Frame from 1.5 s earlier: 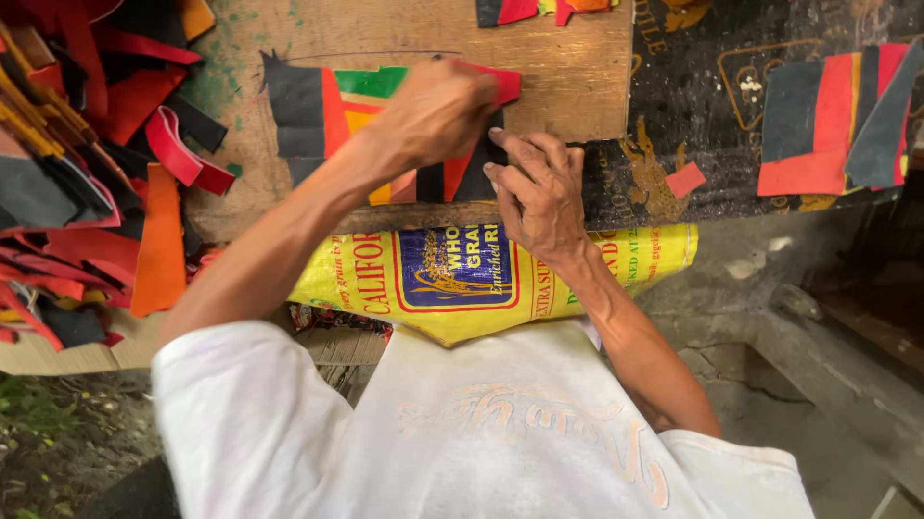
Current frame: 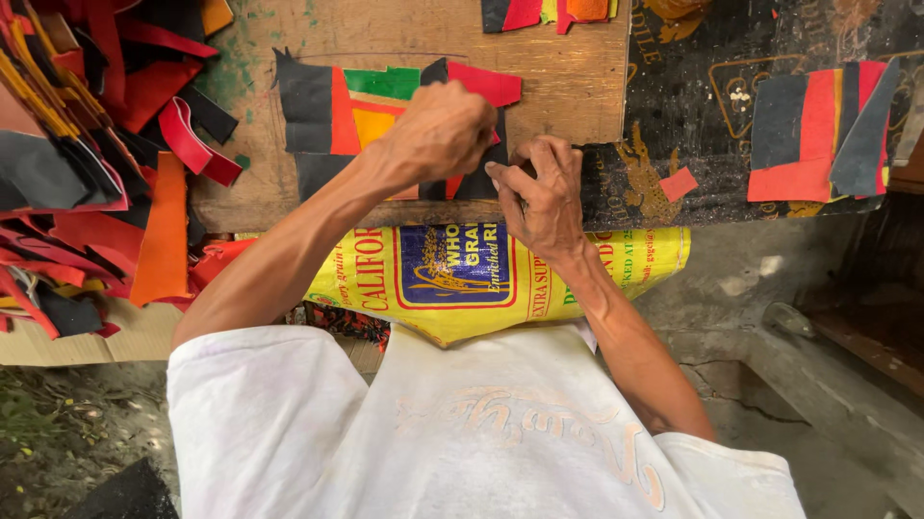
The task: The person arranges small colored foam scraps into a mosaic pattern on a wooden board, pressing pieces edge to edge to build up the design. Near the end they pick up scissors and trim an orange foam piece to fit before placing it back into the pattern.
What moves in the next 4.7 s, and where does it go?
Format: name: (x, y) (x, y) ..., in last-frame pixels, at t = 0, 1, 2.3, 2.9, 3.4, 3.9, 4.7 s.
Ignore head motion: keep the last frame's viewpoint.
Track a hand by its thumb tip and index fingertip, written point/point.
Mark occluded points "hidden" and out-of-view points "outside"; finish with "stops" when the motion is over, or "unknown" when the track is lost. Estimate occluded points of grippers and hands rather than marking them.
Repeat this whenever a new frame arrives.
left hand: (486, 122)/(479, 127) (451, 130)/(437, 147) (456, 84)/(444, 101) (343, 196)/(339, 208) (398, 130)/(385, 147) (404, 135)/(391, 149) (400, 117)/(389, 125)
right hand: (498, 181)/(491, 170) (472, 134)/(474, 128) (478, 130)/(476, 123) (409, 254)/(397, 216) (424, 140)/(419, 127) stops

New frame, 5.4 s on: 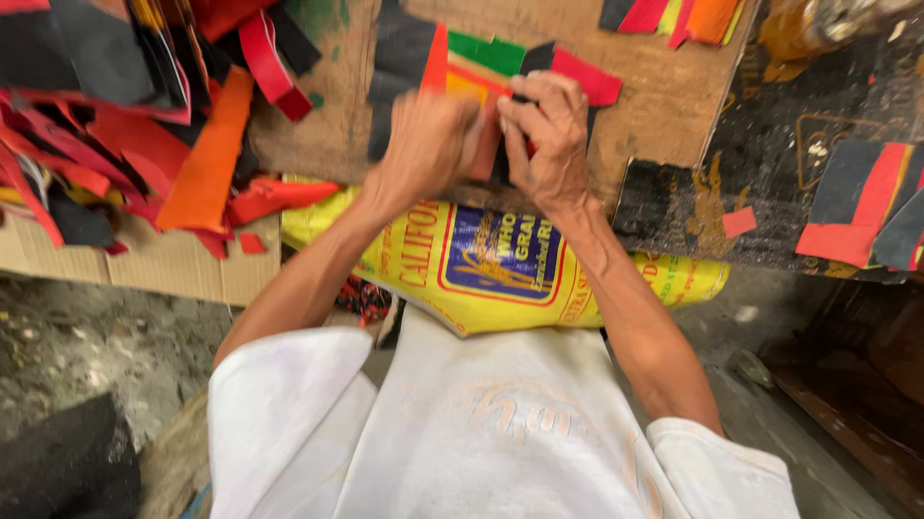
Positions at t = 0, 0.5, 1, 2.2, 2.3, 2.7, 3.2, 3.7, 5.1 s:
small red square scrap: hidden hidden hidden (367, 126) (359, 127) (438, 95) hidden hidden hidden
left hand: (487, 109)/(464, 122) (482, 105)/(463, 116) (484, 111)/(467, 123) (367, 124)/(355, 140) (365, 121)/(353, 137) (436, 96)/(423, 110) (452, 96)/(437, 113) (446, 81)/(435, 98) (445, 95)/(432, 107)
right hand: (506, 117)/(504, 103) (507, 118)/(503, 105) (509, 118)/(505, 104) (460, 162)/(473, 90) (460, 152)/(465, 89) (462, 123)/(462, 110) (477, 86)/(478, 80) stops

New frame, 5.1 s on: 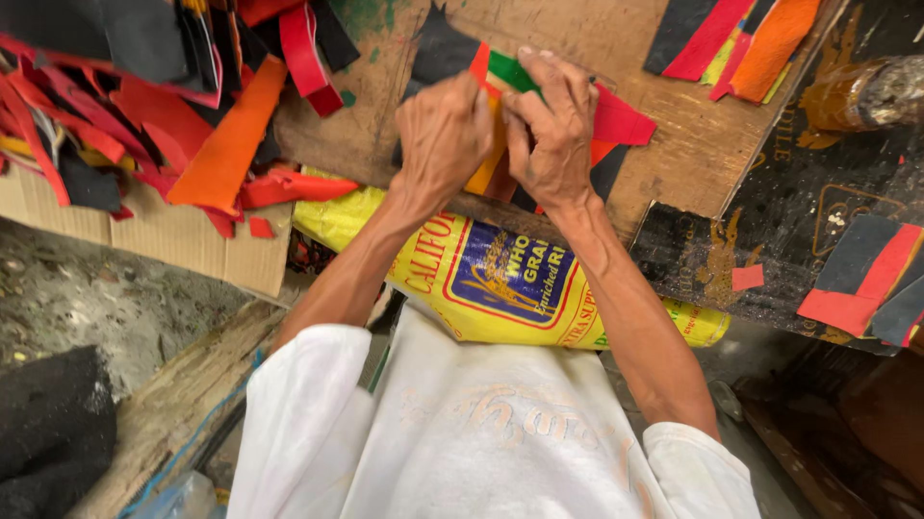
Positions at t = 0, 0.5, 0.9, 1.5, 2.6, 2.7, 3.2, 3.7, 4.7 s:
left hand: (477, 115)/(463, 125) (478, 115)/(466, 129) (482, 100)/(465, 111) (490, 92)/(478, 104) (444, 107)/(425, 120) (456, 83)/(436, 97) (462, 83)/(439, 95) (467, 70)/(450, 81) (452, 97)/(431, 107)
right hand: (509, 109)/(510, 103) (510, 110)/(510, 104) (509, 110)/(510, 104) (508, 109)/(508, 102) (479, 130)/(475, 114) (486, 116)/(481, 102) stops

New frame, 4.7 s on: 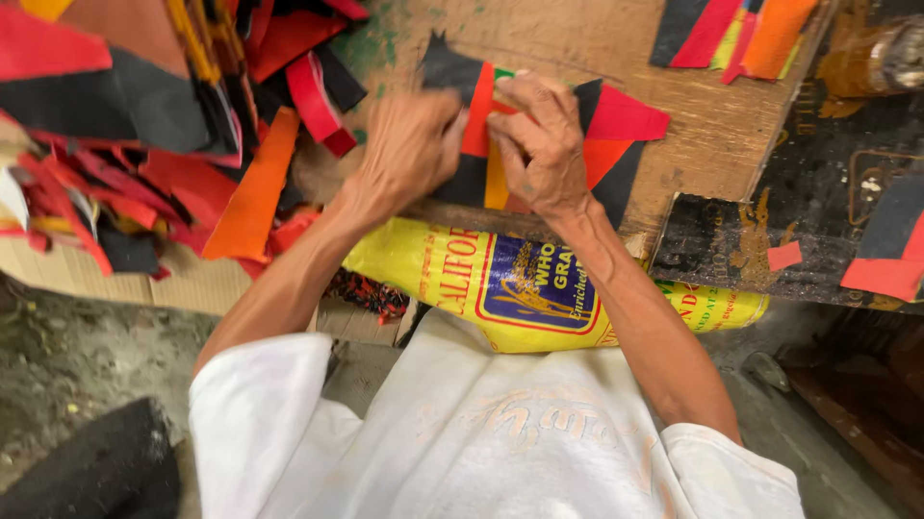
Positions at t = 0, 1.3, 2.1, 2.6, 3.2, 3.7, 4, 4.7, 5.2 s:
left hand: (463, 114)/(443, 126) (483, 78)/(463, 93) (487, 92)/(465, 114) (501, 120)/(486, 136) stops
right hand: (496, 129)/(495, 121) (533, 116)/(518, 93) (552, 128)/(555, 83) (572, 119)/(559, 95) stops

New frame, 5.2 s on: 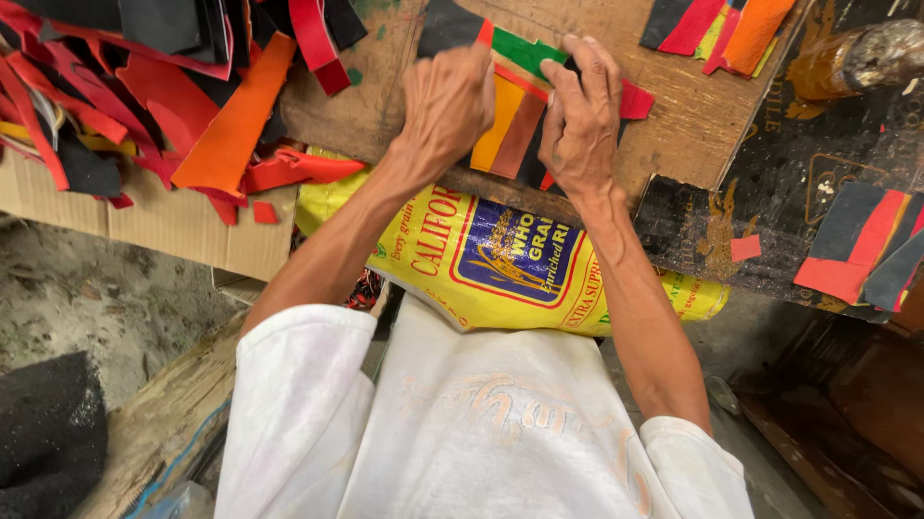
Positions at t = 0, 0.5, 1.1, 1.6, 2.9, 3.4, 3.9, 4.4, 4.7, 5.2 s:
multicolored patchwork panel with green strip: (527, 101) (527, 101) (527, 101) (527, 101) (529, 127) (528, 134) (526, 126) stops
small red square scrap: hidden hidden (377, 109) (396, 96) hidden hidden (534, 54) (508, 27) (490, 10) (587, 36)
left hand: (485, 84)/(469, 96) (487, 84)/(467, 100) (379, 101)/(365, 125) (387, 88)/(389, 104) outside/(475, 6) (555, 17)/(533, 32) (553, 22)/(537, 33) outside outside/(469, 7) (600, 42)/(584, 28)
right hand: (558, 91)/(548, 64) (558, 89)/(549, 64) (425, 254)/(417, 219) (430, 173)/(430, 95) (564, 220)/(584, 183) (559, 82)/(558, 67) (555, 83)/(556, 70) (557, 75)/(574, 29) (434, 294)/(415, 270) (517, 182)/(540, 136)

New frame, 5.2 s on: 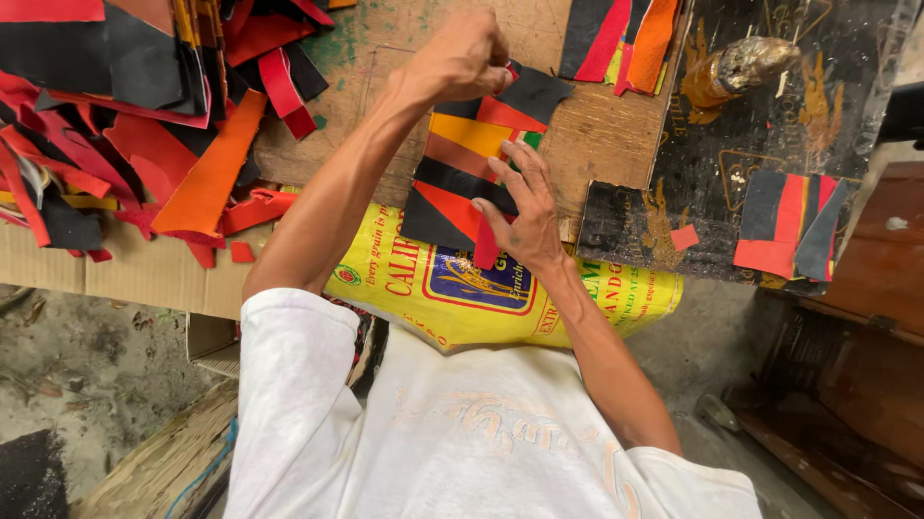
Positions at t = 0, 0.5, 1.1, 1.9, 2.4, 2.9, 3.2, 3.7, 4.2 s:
multicolored patchwork panel with green strip: (481, 151) (471, 150) (472, 96) (476, 93) (452, 86) (450, 76) (457, 82) (429, 84) (459, 129)
small red square scrap: (511, 71) (439, 83) (359, 96) (334, 87) stops
large black-handled scissors: hidden hidden hidden hidden hidden hidden (665, 189) (560, 231) (567, 206)
left hand: (523, 76)/(509, 67) (464, 97)/(440, 90) (352, 97)/(346, 97) (415, 148)/(372, 114) (418, 152)/(370, 113) (478, 137)/(444, 105) (489, 113)/(468, 87) (472, 154)/(450, 116) (471, 194)/(452, 157)
right hand: (473, 200)/(487, 157) (546, 146)/(549, 122) (662, 188)/(657, 176) (793, 64)/(785, 56) unknown

